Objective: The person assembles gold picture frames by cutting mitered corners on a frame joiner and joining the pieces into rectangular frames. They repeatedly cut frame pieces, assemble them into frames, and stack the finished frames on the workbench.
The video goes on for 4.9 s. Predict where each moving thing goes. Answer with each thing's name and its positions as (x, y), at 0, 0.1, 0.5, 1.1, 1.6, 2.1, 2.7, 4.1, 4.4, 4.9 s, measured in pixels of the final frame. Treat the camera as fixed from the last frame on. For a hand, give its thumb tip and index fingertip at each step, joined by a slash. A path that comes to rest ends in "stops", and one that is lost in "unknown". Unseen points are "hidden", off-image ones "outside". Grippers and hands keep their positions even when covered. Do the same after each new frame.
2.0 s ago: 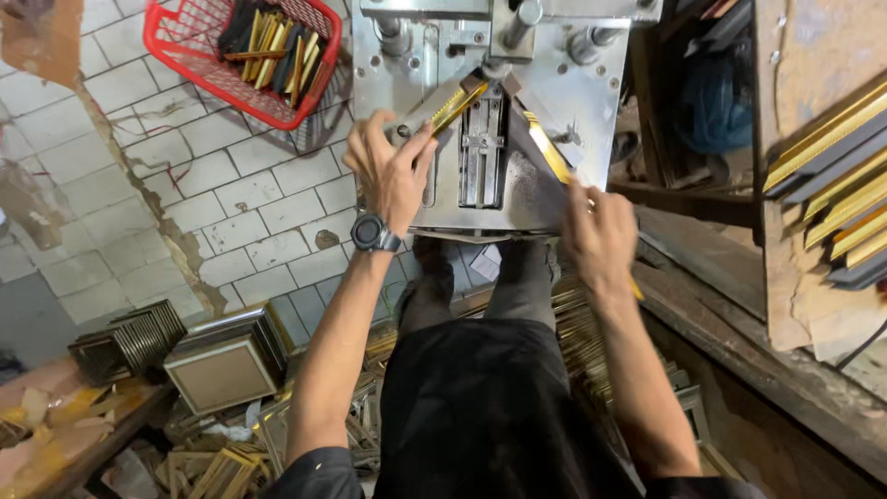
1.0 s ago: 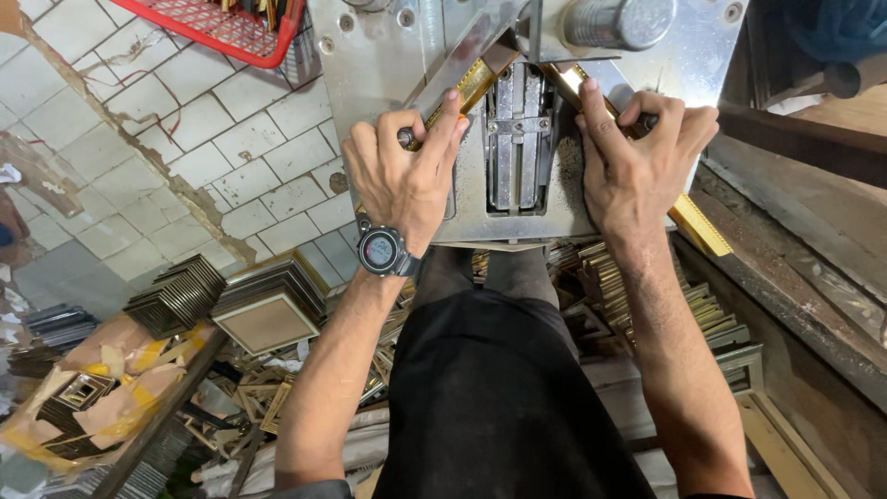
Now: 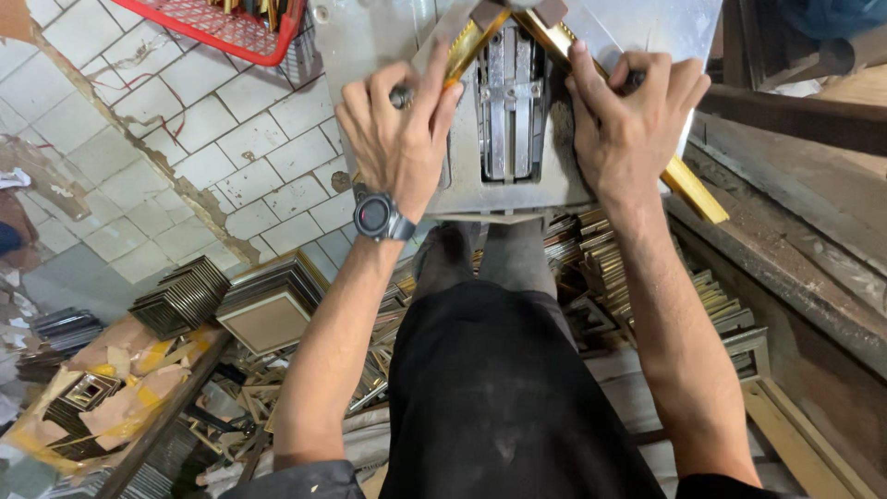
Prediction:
short gold moulding strip: (460, 55) (456, 57) (473, 36) (456, 59) (459, 121) outside outside hidden hidden hidden
long gold moulding strip: (626, 122) (634, 107) (625, 112) (620, 126) (618, 180) outside outside stops
short gold moulding strip: hidden hidden hidden hidden hidden hidden outside (452, 23) (465, 24) (471, 42)
long gold moulding strip: hidden hidden hidden hidden hidden hidden hidden (623, 93) (625, 96) (627, 119)
left hand: (454, 84)/(440, 40) (463, 75)/(426, 23) (455, 84)/(453, 57) (458, 85)/(454, 59) (444, 162)/(438, 141) (744, 207)/(788, 183) outside (450, 65)/(441, 31) (457, 67)/(449, 37) (460, 84)/(457, 55)
right hand: (585, 74)/(582, 44) (582, 72)/(584, 41) (573, 76)/(579, 45) (570, 76)/(573, 42) (602, 204)/(633, 152) outside outside (585, 61)/(581, 30) (582, 62)/(583, 29) (577, 73)/(584, 42)

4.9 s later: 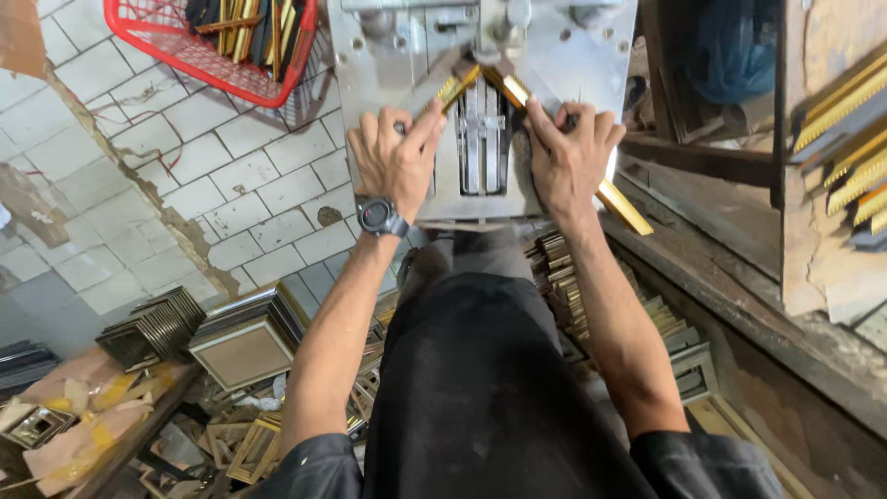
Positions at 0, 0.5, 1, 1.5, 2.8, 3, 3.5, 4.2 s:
short gold moulding strip: hidden hidden hidden hidden (737, 136) (549, 143) hidden hidden
long gold moulding strip: outside outside outside outside (563, 283) (522, 287) hidden hidden
short gold moulding strip: (449, 94) (445, 89) (423, 104) (351, 271) (309, 360) (326, 350) hidden hidden
long gold moulding strip: (571, 152) (576, 147) (552, 143) (467, 235) (412, 324) (362, 202) hidden hidden
left hand: (441, 125)/(438, 103) (442, 112)/(441, 88) (415, 150)/(409, 131) (433, 237)/(438, 217) (419, 300)/(383, 314) (368, 211)/(358, 184) (413, 144)/(415, 110) (428, 113)/(419, 85)
right hand: (530, 119)/(533, 97) (539, 114)/(533, 89) (549, 185)/(572, 140) (837, 184)/(868, 160) (681, 216)/(740, 199) (572, 199)/(574, 166) (540, 125)/(537, 100) (539, 120)/(530, 94)

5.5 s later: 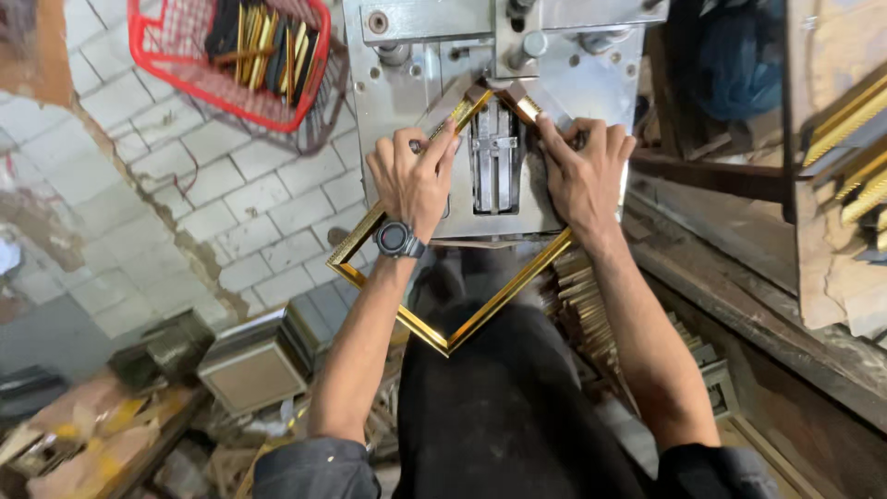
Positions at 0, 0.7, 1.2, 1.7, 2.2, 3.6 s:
rectangular gold picture frame: (474, 219) (455, 308) (492, 440) (508, 433) (490, 454) outside
left hand: (452, 147)/(452, 124) (403, 391)/(393, 367) (319, 370)/(312, 396) (300, 400)/(306, 425) (334, 375)/(332, 391) outside
right hand: (547, 146)/(541, 116) (587, 328)/(617, 316) (636, 371)/(645, 389) (638, 385)/(661, 412) (649, 358)/(670, 369) outside

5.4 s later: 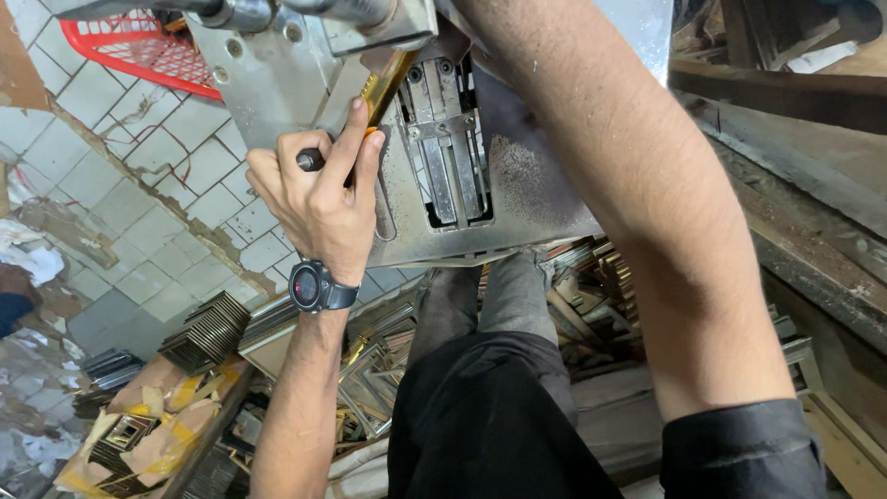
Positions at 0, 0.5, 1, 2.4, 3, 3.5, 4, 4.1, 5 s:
short gold moulding strip: (377, 97) (373, 99) (373, 99) (378, 98) (374, 119) (383, 124) (386, 125) (382, 119) (393, 91)
left hand: (378, 136)/(361, 105) (375, 139)/(358, 109) (375, 138)/(358, 108) (377, 137)/(360, 108) (384, 144)/(362, 117) (393, 148)/(359, 117) (395, 149)/(350, 119) (392, 150)/(346, 124) (395, 137)/(370, 105)

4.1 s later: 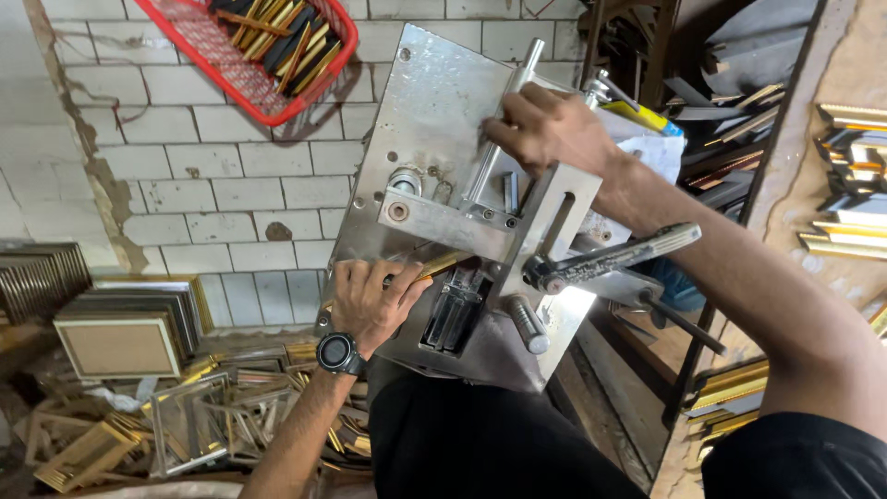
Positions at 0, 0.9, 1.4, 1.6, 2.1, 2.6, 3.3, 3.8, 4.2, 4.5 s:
short gold moulding strip: (435, 266) (452, 256) (456, 262) (453, 269) (474, 264) (466, 252) (464, 263) (469, 274) stops
left hand: (426, 282)/(417, 262) (435, 277)/(436, 258) (433, 285)/(432, 273) (439, 288)/(439, 275) (460, 280)/(460, 267) (458, 269)/(457, 254) (452, 265)/(489, 277) (470, 279)/(456, 255) stops
right hand: (503, 133)/(495, 122) (515, 139)/(525, 108) (616, 137)/(616, 141) (727, 271)/(707, 267) (570, 344)/(592, 338) (569, 336)/(590, 331) (568, 328)/(589, 321) (570, 327)/(590, 318) unknown

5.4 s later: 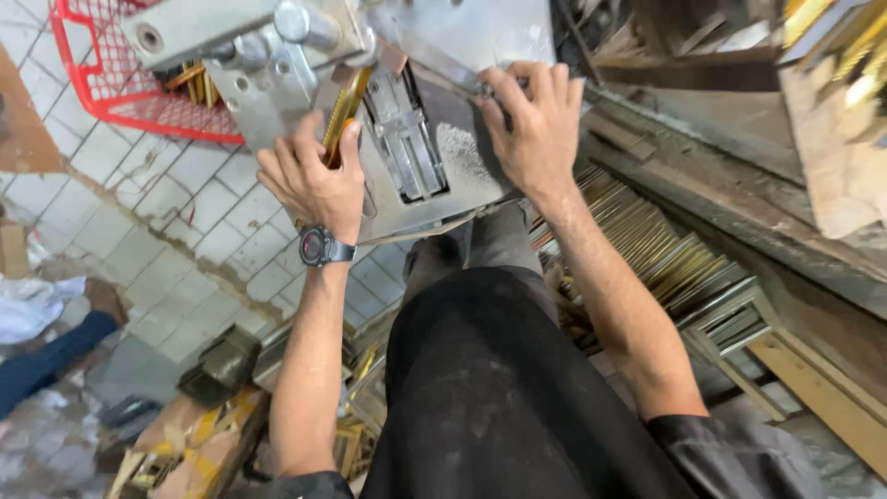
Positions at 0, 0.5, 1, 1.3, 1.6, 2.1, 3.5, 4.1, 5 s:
rectangular gold picture frame: outside outside outside outside outside outside (618, 149) (405, 249) (393, 153)
short gold moulding strip: (345, 111) (342, 109) (340, 101) (336, 96) (336, 148) hidden hidden hidden hidden
left hand: (353, 128)/(320, 120) (347, 132)/(331, 128) (350, 105)/(332, 102) (348, 97)/(322, 83) (347, 184)/(334, 178) (518, 200)/(523, 205) (449, 274)/(430, 241) (324, 273)/(307, 241) (349, 99)/(328, 72)
right hand: (482, 103)/(484, 75) outside outside outside outside (625, 177)/(608, 164) (476, 268)/(483, 232) (497, 167)/(480, 137) (484, 60)/(447, 29)

